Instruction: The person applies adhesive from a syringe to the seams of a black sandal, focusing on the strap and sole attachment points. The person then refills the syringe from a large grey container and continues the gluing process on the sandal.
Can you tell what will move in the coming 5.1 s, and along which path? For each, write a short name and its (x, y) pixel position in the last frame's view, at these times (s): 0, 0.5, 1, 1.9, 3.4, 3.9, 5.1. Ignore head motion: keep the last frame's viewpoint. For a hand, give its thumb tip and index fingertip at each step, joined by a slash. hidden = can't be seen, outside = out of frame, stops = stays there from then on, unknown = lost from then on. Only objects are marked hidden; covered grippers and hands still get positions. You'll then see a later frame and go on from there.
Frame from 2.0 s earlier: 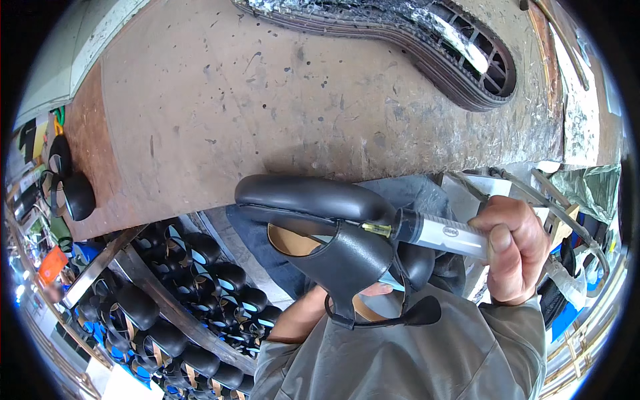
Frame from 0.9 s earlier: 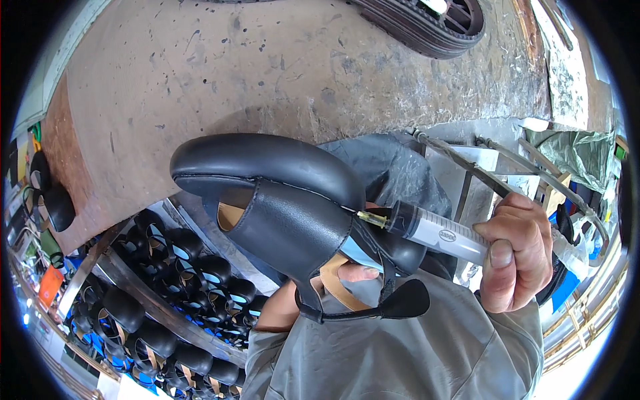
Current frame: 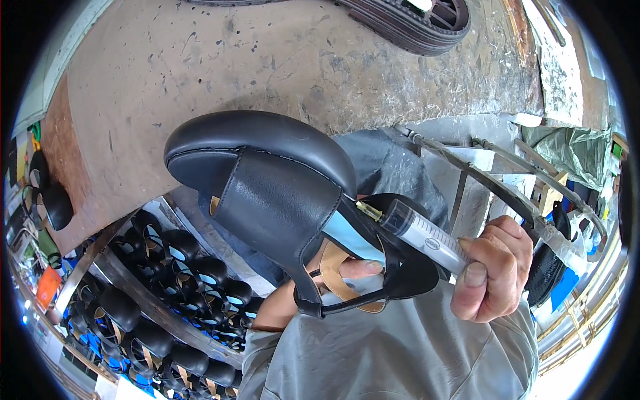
clear plastic glue syringe: (425, 237) (436, 262) (440, 273) outside (323, 0) (389, 23) outside
black platform sandal with blue insole: (295, 210) (290, 217) (290, 221) (168, 373) hidden hidden hidden
left hand: (370, 264)/(382, 227) (352, 245)/(360, 208) (331, 227)/(333, 189) (229, 395)/(205, 364) outside (202, 302)/(181, 274) unknown
right hand: (469, 261)/(471, 240) (478, 279)/(483, 258) (479, 285)/(481, 270) (422, 22)/outside (341, 28)/outside (400, 71)/(397, 8) outside

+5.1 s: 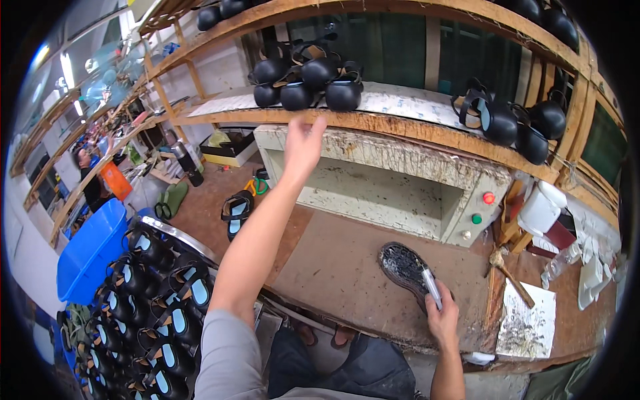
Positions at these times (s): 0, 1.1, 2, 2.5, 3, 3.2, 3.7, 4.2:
clear plastic glue syringe: (431, 286) (443, 285) (374, 308) (424, 273) (364, 329) (358, 330) (349, 327) (352, 328)
black platform sandal with blue insole: (316, 66) (326, 99) (330, 318) (305, 313) (303, 320) stops
left hand: (317, 121)/(304, 123) (291, 107)/(312, 109) (337, 350)/(341, 326) (316, 323)/(311, 309) (316, 332)/(322, 320) stops
right hand: (434, 297)/(442, 282) (433, 299)/(444, 286) (340, 343)/(364, 326) (422, 282)/(429, 266) (375, 334)/(377, 322) (365, 335)/(366, 324) (360, 330)/(358, 320) (365, 326)/(365, 322)

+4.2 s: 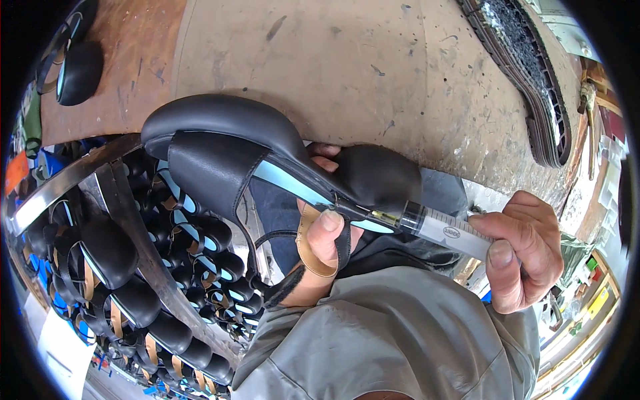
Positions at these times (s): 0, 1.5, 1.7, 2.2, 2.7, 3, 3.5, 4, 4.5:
clear plastic glue syringe: (447, 231) (475, 254) (475, 255) (468, 264) (464, 269) (456, 272) (442, 280) (504, 226) (512, 309)
black platform sandal with blue insole: (285, 175) (309, 178) (313, 177) (317, 179) (321, 179) (324, 177) (328, 180) (357, 287) (387, 394)
left hand: (336, 217)/(328, 158) (314, 214)/(337, 150) (311, 212)/(338, 150) (333, 219)/(321, 149) (326, 217)/(322, 150) (328, 214)/(321, 149) (325, 214)/(327, 150) (389, 348)/(418, 263) outside/(442, 344)
right hand: (490, 246)/(485, 219) (508, 276)/(507, 248) (509, 278)/(507, 250) (497, 291)/(499, 261) (492, 295)/(492, 267) (484, 298)/(484, 272) (465, 306)/(467, 280) (440, 307)/(461, 276) (438, 362)/(477, 332)

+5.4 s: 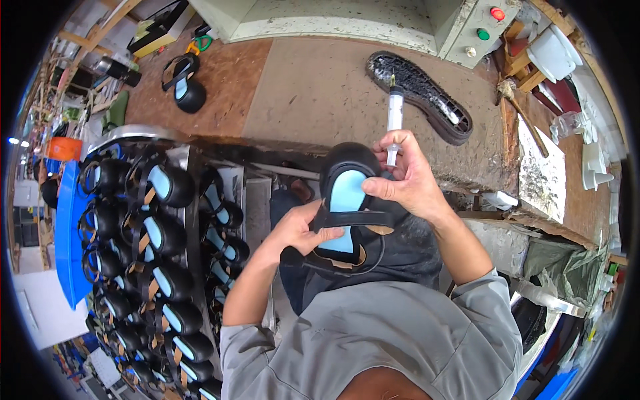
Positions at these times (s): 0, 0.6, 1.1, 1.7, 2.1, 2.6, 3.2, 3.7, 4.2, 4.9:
clear plastic glue syringe: (395, 118) (383, 130) (376, 141) (440, 89) (451, 124) (373, 145) (374, 150) (382, 157) (387, 165) (390, 174)
black platform sandal with blue insole: (347, 203) (337, 181) (342, 178) (330, 191) (323, 187) (324, 185) (329, 192) (330, 191) stops
left hand: (339, 236)/(338, 210) (339, 198)/(341, 192) (356, 207)/(352, 198) (336, 207)/(333, 199) (320, 204)/(318, 196) (320, 210)/(314, 200) (329, 212)/(319, 210) (333, 210)/(331, 203) (342, 212)/(339, 202) (344, 207)/(342, 200)
right hand: (369, 183)/(383, 149) (369, 176)/(382, 152) (340, 195)/(363, 165) (440, 101)/(445, 82) (462, 127)/(459, 113) (386, 147)/(383, 135) (389, 140)/(398, 142) (401, 149)/(405, 150) (407, 162)/(407, 155) (413, 174)/(412, 165)

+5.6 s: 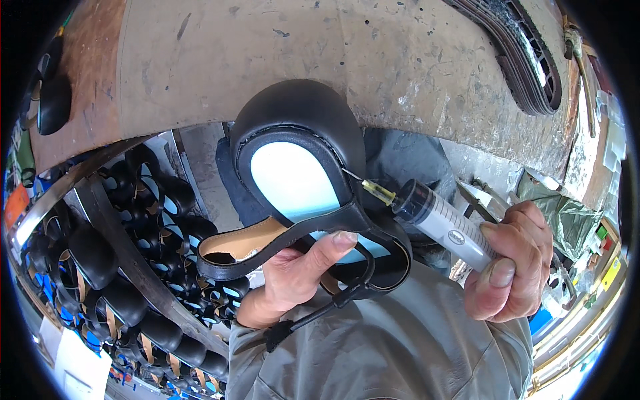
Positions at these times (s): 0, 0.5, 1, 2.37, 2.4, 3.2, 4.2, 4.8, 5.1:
clear plastic glue syringe: (446, 224) (447, 226) (449, 231) (437, 248) (436, 248) (441, 261) (455, 263) (467, 268) (472, 271)
left hand: (345, 241)/(340, 218) (349, 238)/(343, 218) (350, 241)/(344, 218) (338, 251)/(341, 219) (338, 249)/(342, 217) (335, 240)/(327, 211) (340, 241)/(336, 208) (333, 240)/(335, 207) (317, 236)/(315, 198)
right hand: (498, 260)/(498, 222) (500, 263)/(498, 225) (500, 265)/(497, 231) (481, 267)/(478, 242) (480, 268)/(478, 242) (476, 277)/(480, 258) (495, 274)/(497, 260) (503, 273)/(505, 265) (504, 278)/(508, 267)

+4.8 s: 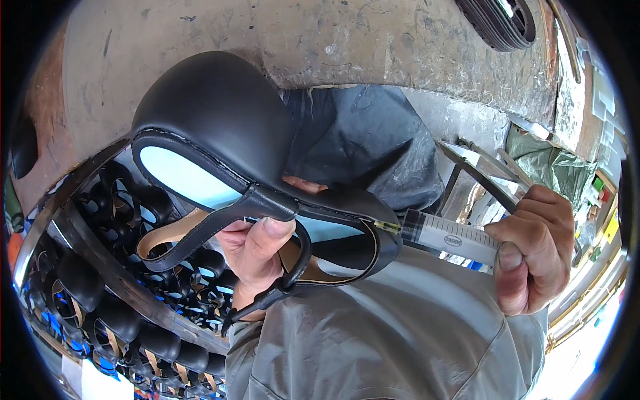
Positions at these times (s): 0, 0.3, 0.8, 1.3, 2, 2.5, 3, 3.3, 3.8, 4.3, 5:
clear plastic glue syringe: (450, 237) (458, 240) (476, 252) (487, 256) (564, 174) hidden hidden (500, 307) (531, 163) outside (505, 65)
black platform sandal with blue insole: (252, 180) (253, 183) (279, 192) (293, 200) (288, 207) (282, 350) (297, 370) (232, 332) (274, 283) (264, 185) (240, 163)
left hand: (286, 224)/(283, 186) (265, 223)/(262, 181) (249, 222)/(275, 176) (223, 213)/(255, 162) (261, 217)/(288, 181) (340, 341)/(328, 308) (345, 364)/(322, 325) (251, 357)/(260, 312) outside/(193, 313) (223, 273)/(181, 214) (168, 219)/(138, 167)
right hand: (496, 240)/(498, 230) (500, 245)/(502, 230) (511, 259)/(512, 245) (519, 268)/(518, 252) (561, 237)/(563, 177) (364, 369)/(402, 352) (347, 388)/outside (411, 368)/(436, 291) (462, 295)/(512, 193) (524, 21)/outside (566, 89)/(528, 41)

